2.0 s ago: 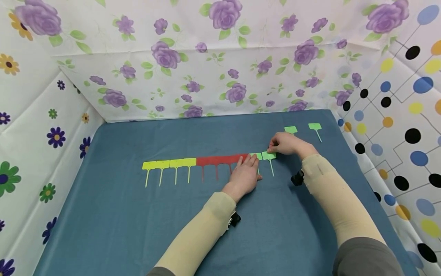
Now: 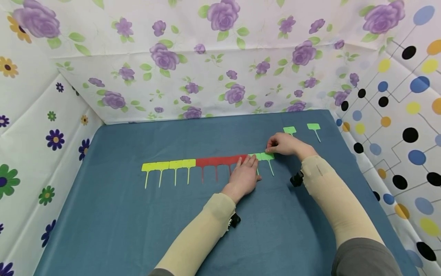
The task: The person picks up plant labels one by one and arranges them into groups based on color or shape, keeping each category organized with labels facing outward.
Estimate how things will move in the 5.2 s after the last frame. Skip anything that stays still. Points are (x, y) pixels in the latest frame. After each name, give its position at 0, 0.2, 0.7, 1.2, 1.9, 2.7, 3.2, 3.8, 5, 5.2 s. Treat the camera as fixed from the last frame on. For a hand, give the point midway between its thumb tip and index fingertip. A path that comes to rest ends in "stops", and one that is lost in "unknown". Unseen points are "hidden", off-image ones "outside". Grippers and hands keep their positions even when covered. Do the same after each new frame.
right hand: (263, 151) (263, 150) (268, 149) (283, 148) (295, 147) (291, 130) stops

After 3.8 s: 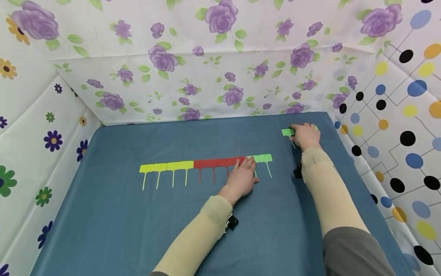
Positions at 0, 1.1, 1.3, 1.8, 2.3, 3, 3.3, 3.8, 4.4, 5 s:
green T-shaped plant label: (288, 134) (288, 134) (288, 134) (288, 134) (289, 133) (291, 134) (291, 134) (295, 138) (292, 142) (284, 150)
right hand: (286, 133) (287, 132) (286, 132) (287, 133) (288, 133) (289, 130) (289, 130) (294, 135) (292, 139) (285, 144)

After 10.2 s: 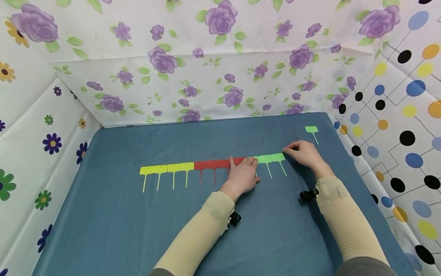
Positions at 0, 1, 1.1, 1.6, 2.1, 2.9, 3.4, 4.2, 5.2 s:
left hand: (255, 168) (255, 168) (255, 168) (254, 167) (255, 167) (268, 164) stops
right hand: (280, 149) (281, 150) (281, 150) (281, 150) (281, 150) (288, 144) (293, 144) (296, 144) (315, 132)

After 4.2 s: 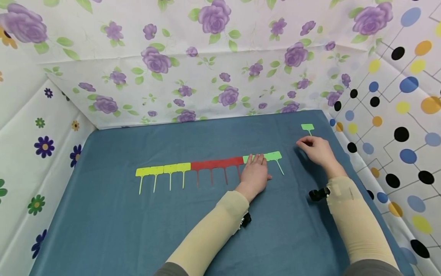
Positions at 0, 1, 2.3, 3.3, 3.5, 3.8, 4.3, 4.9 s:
right hand: (293, 142) (311, 130) (304, 126) (308, 133) (308, 134) (305, 135) (303, 132) (308, 130)

